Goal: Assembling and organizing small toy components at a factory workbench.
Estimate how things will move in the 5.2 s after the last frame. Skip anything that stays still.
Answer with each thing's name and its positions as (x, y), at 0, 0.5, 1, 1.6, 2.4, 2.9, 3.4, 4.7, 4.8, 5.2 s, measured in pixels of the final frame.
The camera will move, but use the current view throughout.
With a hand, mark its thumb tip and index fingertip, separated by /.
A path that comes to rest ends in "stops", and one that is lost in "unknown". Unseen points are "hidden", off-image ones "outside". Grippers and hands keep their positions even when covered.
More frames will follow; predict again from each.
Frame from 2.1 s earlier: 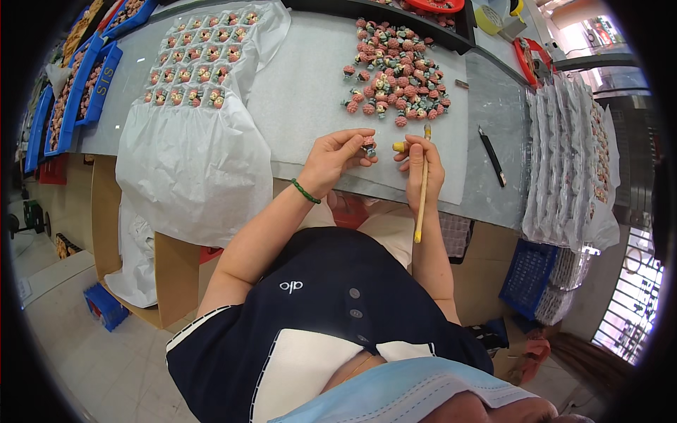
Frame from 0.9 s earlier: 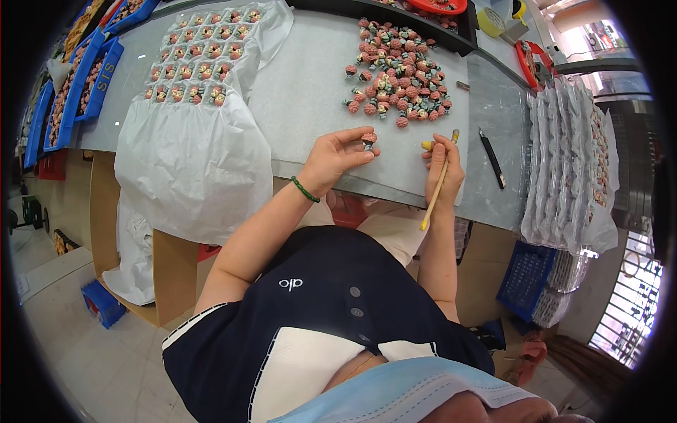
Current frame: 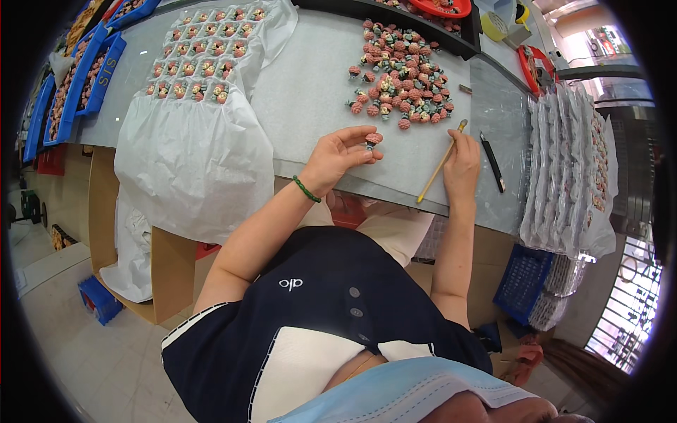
small pink-headed figurine: (372, 141) (372, 140) (371, 145) (400, 122) (418, 81) (408, 81) hidden (358, 110) (361, 115) (358, 129)
small piece of yellow tape: hidden hidden hidden hidden (529, 12) (528, 11) (525, 16) (402, 88) (391, 104) (381, 127)
right hand: (459, 145)/(453, 133) (458, 146)/(456, 124) (447, 146)/(450, 128) (502, 101)/(504, 94) (533, 19)/(534, 22) (530, 12)/(529, 15) (529, 21)/(536, 23) (407, 87)/(406, 77) (396, 103)/(395, 92) (386, 124)/(386, 112)

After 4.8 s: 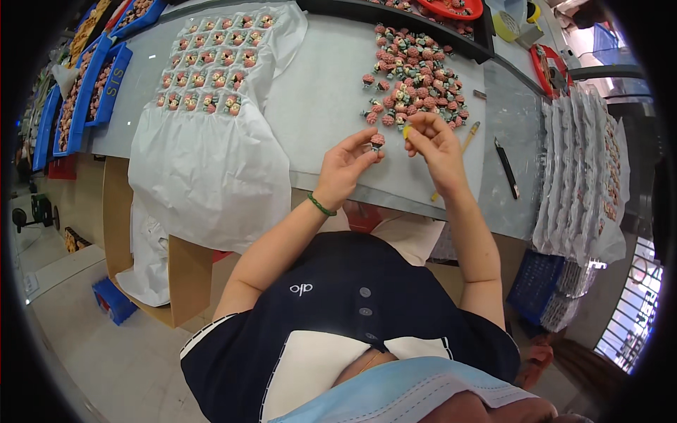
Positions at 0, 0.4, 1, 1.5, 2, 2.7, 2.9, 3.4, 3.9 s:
small pink-headed figurine: (377, 143) (374, 157) (374, 163) (375, 167) (439, 47) hidden hidden hidden hidden
small pink-headed figurine: (370, 117) (370, 117) (370, 117) (370, 117) (370, 117) (370, 117) (370, 117) (372, 130) (387, 166)
small piece of yellow tape: (406, 132) (397, 156) (402, 145) (379, 163) (435, 43) hidden hidden hidden hidden
left hand: (374, 155)/(377, 133) (373, 170)/(375, 145) (375, 174)/(377, 149) (373, 160)/(382, 151) (369, 141)/(371, 122) (376, 163)/(378, 150) (380, 151)/(380, 139) (394, 154)/(391, 137) (392, 174)/(397, 164)
right hand: (411, 131)/(410, 120) (401, 154)/(401, 140) (384, 153)/(390, 131) (381, 154)/(382, 136) (441, 34)/(440, 33) (432, 123)/(432, 113) (410, 182)/(413, 169) (411, 191)/(413, 181) (413, 187)/(412, 176)

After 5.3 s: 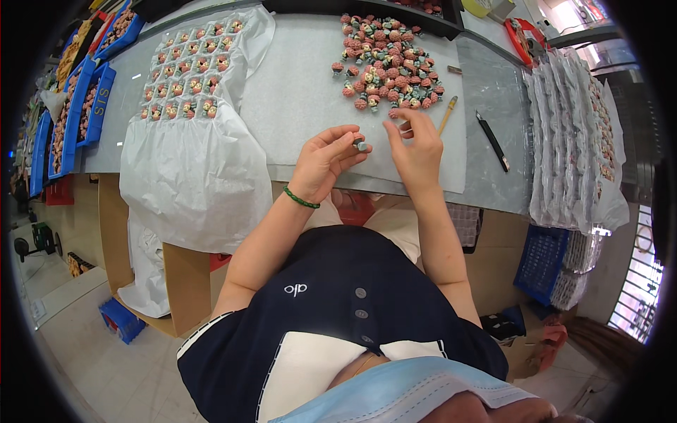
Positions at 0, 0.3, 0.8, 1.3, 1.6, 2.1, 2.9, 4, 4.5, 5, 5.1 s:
small pink-headed figurine: (358, 144) (346, 154) hidden hidden hidden (351, 146) hidden hidden (346, 164) hidden hidden
small pink-headed figurine: (395, 112) (397, 117) (379, 138) (368, 146) (369, 148) (369, 146) (369, 146) (368, 148) (369, 147) (340, 151) (328, 160)
left hand: (348, 135)/(357, 130) (350, 136)/(359, 129) (365, 142)/(377, 141) (358, 141)/(364, 140) (356, 140)/(366, 140) (358, 147)/(367, 131) (356, 144)/(366, 136) (357, 145)/(366, 143) (358, 146)/(368, 141) (337, 151)/(341, 131) (330, 160)/(332, 136)
right hand: (390, 124)/(399, 113) (390, 119)/(399, 110) (375, 150)/(376, 133) (378, 154)/(373, 143) (376, 157)/(373, 146) (373, 159)/(384, 140) (382, 149)/(376, 145) (377, 151)/(376, 146) (377, 154)/(380, 145) (353, 155)/(354, 143) (342, 159)/(346, 150)

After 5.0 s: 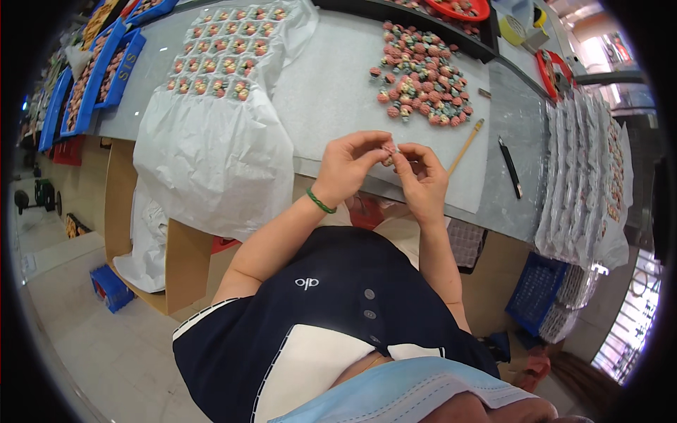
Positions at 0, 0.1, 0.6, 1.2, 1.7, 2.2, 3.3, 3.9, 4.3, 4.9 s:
small pink-headed figurine: (389, 151) (375, 158) hidden hidden hidden (182, 95) stops
small pink-headed figurine: (383, 95) (383, 95) (383, 95) (383, 95) (383, 95) (402, 96) (401, 148) stops
left hand: (383, 151)/(389, 133) (375, 158)/(379, 136) (193, 103)/(189, 89) (178, 94)/(160, 94) (198, 80)/(171, 77) (414, 110)/(419, 100) (404, 138)/(415, 137) (400, 138)/(411, 138) (399, 141)/(408, 139) (400, 144)/(410, 138)
right hand: (397, 158)/(399, 147) (387, 160)/(391, 151) (371, 165)/(364, 163) (382, 151)/(377, 149) (461, 159)/(470, 149) (492, 167)/(497, 159) (425, 156)/(420, 147) (421, 160)/(414, 150) (417, 161)/(413, 150) (413, 162)/(418, 149)

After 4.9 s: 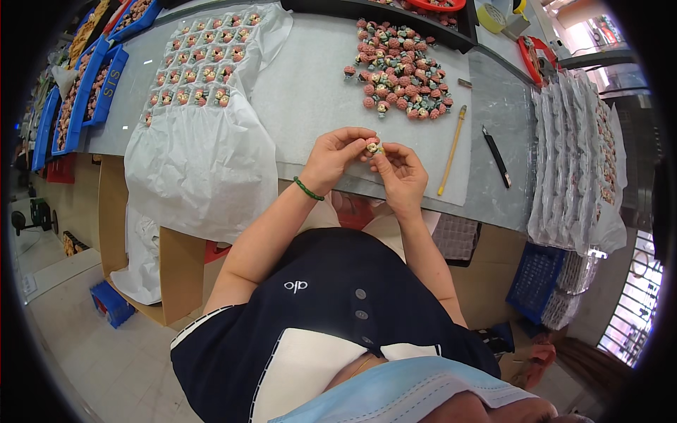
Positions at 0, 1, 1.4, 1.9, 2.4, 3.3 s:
small pink-headed figurine: (372, 147) (378, 133) (376, 137) (377, 138) stops
left hand: (362, 141)/(373, 134) (358, 123)/(369, 123) (365, 124)/(374, 128) (367, 128)/(376, 129) (367, 130)/(378, 130) (369, 135)/(379, 127)
right hand: (378, 158)/(383, 144) (378, 144)/(384, 130) (391, 145)/(383, 135) (389, 145)/(384, 138) (382, 150)/(384, 141) (381, 155)/(392, 138)

